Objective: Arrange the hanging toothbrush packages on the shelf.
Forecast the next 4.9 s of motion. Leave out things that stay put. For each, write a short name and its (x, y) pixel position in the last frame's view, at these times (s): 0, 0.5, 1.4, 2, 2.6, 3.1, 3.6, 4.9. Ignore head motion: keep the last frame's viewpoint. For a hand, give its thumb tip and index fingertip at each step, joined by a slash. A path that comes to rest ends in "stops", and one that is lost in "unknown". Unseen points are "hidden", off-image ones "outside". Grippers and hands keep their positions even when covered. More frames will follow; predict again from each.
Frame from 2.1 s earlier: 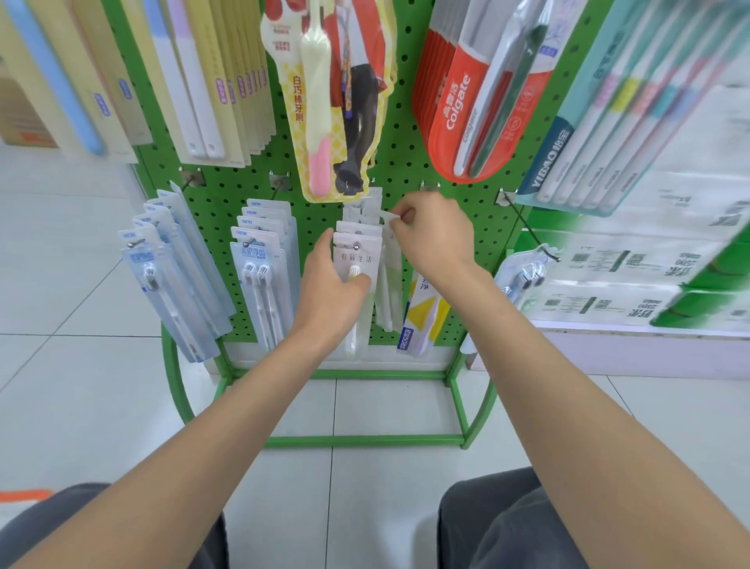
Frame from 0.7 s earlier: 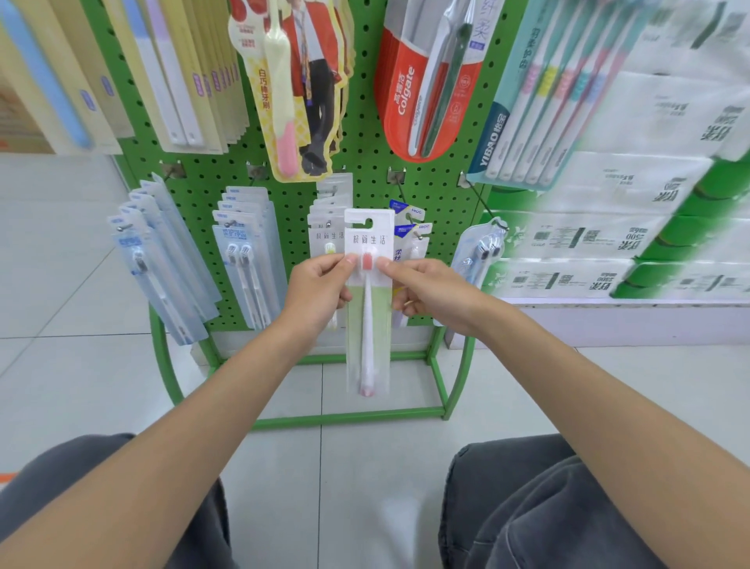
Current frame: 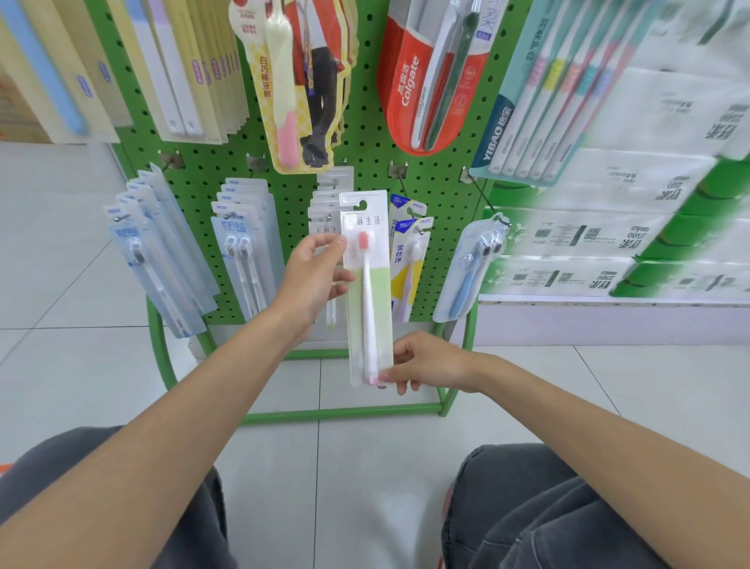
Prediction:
pink-bristled toothbrush package: (368, 290) (358, 284) (377, 299) (374, 287) (380, 250) (375, 237) (365, 234) (350, 232)
left hand: (342, 238)/(343, 240) (373, 265)/(344, 223) (371, 289)/(383, 268) (378, 270)/(373, 250) (328, 253)/(331, 230) (319, 251)/(323, 223) stops
right hand: (375, 380)/(379, 384) (358, 367)/(358, 324) (404, 236)/(402, 241) (404, 201)/(391, 220) (399, 192)/(396, 212) (382, 181)/(381, 194) (374, 191)/(371, 208) (356, 176)/(349, 166)

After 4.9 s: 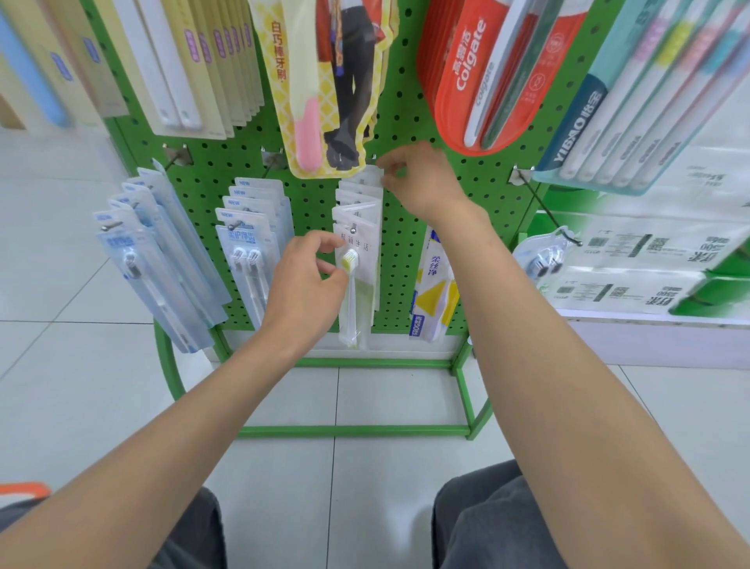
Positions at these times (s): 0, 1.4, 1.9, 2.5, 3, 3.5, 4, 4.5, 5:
yellow-green-bristled toothbrush package: hidden (412, 294) (404, 325) (389, 315) (397, 313) (394, 320) (392, 300) (401, 314) (395, 324)
left hand: (335, 265)/(345, 240) (351, 288)/(362, 254) (389, 292)/(388, 305) (380, 276)/(388, 283) (380, 273)/(387, 281) (435, 294)/(396, 258) (386, 305)/(389, 251) (383, 294)/(405, 267) (383, 294)/(404, 283)
right hand: (388, 176)/(379, 163) (450, 230)/(442, 237) (440, 240)/(438, 245) (412, 259)/(405, 302) (393, 416)/(415, 407) (391, 415)/(391, 388) (376, 419)/(390, 317) (397, 340)/(403, 305) (423, 250)/(432, 270)

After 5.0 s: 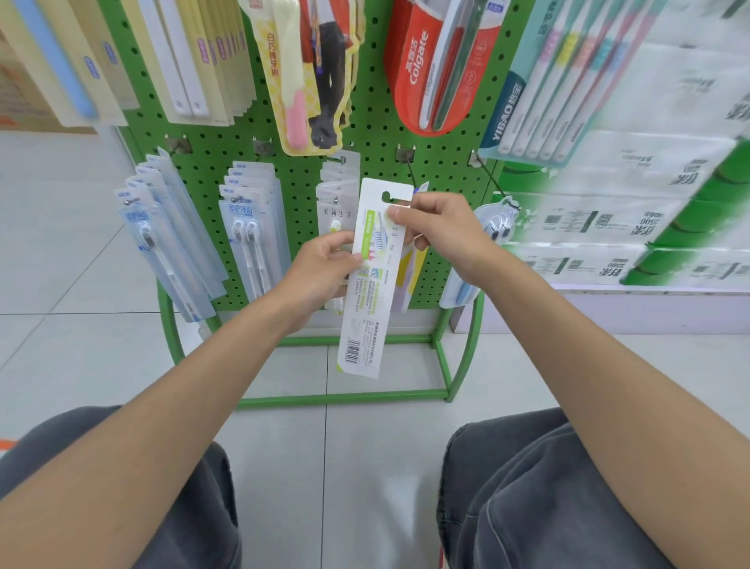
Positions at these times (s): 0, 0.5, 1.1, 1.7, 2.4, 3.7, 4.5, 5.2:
yellow-green-bristled toothbrush package: (371, 278) (366, 275) (357, 265) (375, 237) (372, 212) (358, 208) hidden hidden
blue-bristled toothbrush package: hidden hidden hidden hidden hidden hidden (369, 235) (375, 274)
left hand: (360, 253)/(378, 244) (359, 223)/(400, 258) (368, 250)/(351, 264) (329, 245)/(321, 219) (339, 242)/(324, 206) (318, 233)/(306, 205) (333, 254)/(319, 219) (374, 260)/(370, 260)
right hand: (391, 215)/(401, 234) (381, 193)/(370, 200) (387, 197)/(374, 214) (400, 184)/(395, 187) (381, 158)/(383, 155) (362, 152)/(351, 150) (397, 177)/(382, 168) (389, 198)/(383, 197)

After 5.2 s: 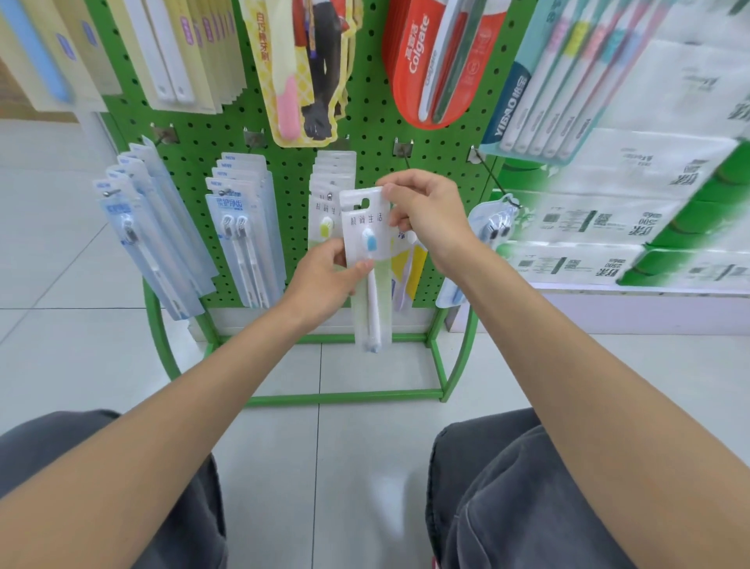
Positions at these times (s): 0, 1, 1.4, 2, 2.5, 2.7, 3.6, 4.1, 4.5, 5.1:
blue-bristled toothbrush package: (370, 272) (371, 274) (376, 275) (364, 248) (380, 270) (381, 284) (371, 272) (383, 245) (382, 208) (368, 192)
left hand: (369, 257)/(365, 257) (358, 241)/(351, 247) (362, 233)/(361, 236) (372, 231)/(351, 211) (373, 243)/(387, 238) (375, 251)/(393, 250) (398, 269)/(369, 234) (378, 237)/(359, 222) (343, 227)/(342, 230) (330, 223)/(323, 229)
right hand: (386, 192)/(379, 192) (377, 284)/(391, 307) (380, 347)/(403, 341) (355, 350)/(369, 251) (394, 277)/(404, 250) (403, 242)/(407, 232) (369, 211)/(395, 232) (417, 175)/(410, 187) (405, 149)/(416, 165) (381, 144)/(377, 154)

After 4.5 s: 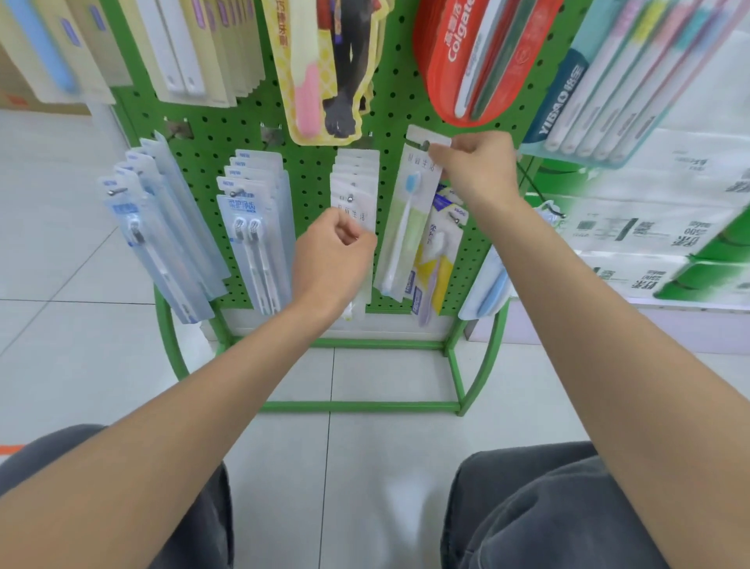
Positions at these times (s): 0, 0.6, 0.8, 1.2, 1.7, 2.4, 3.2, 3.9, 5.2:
blue-bristled toothbrush package: (409, 216) (392, 196) (384, 194) (379, 201) (373, 204) hidden hidden hidden hidden
yellow and white FROG toothbrush package: (437, 262) (437, 262) (437, 262) (437, 262) (437, 262) (433, 262) (422, 291) (411, 293) (434, 264)
left hand: (363, 234)/(363, 238) (350, 229)/(342, 235) (344, 233)/(338, 236) (342, 231)/(336, 238) (344, 237)/(339, 242) (411, 256)/(408, 252) (416, 253)/(421, 253) (413, 255)/(422, 255) (471, 287)/(430, 218)
right hand: (434, 149)/(447, 167) (407, 143)/(402, 154) (392, 139)/(387, 133) (396, 151)/(391, 147) (390, 151)/(372, 141) (478, 220)/(466, 201) (475, 222)/(466, 220) (469, 202)/(462, 221) (409, 385)/(412, 350)

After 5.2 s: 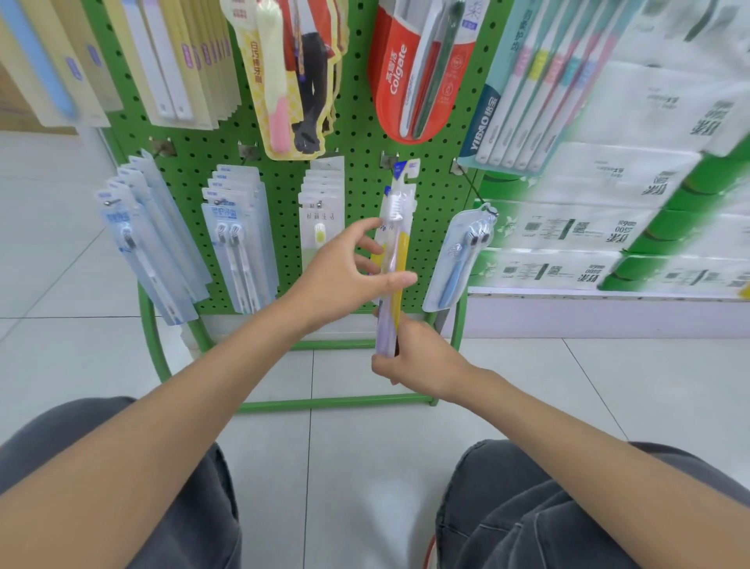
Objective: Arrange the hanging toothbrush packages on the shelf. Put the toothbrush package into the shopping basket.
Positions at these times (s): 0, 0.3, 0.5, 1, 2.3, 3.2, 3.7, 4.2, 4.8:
yellow and white FROG toothbrush package: (395, 260) (369, 246) (354, 251) (352, 288) (350, 303) (213, 381) outside outside hidden
left hand: (417, 271)/(386, 219) (364, 252)/(380, 226) (342, 253)/(361, 243) (344, 279)/(368, 274) (296, 310)/(304, 301) (148, 405)/(121, 391) outside outside (55, 439)/(36, 453)
right hand: (375, 360)/(377, 332) (344, 356)/(372, 304) (348, 334)/(370, 298) (400, 214)/(393, 233) (409, 318)/(386, 297) (282, 369)/(281, 363) outside outside (155, 355)/(146, 359)

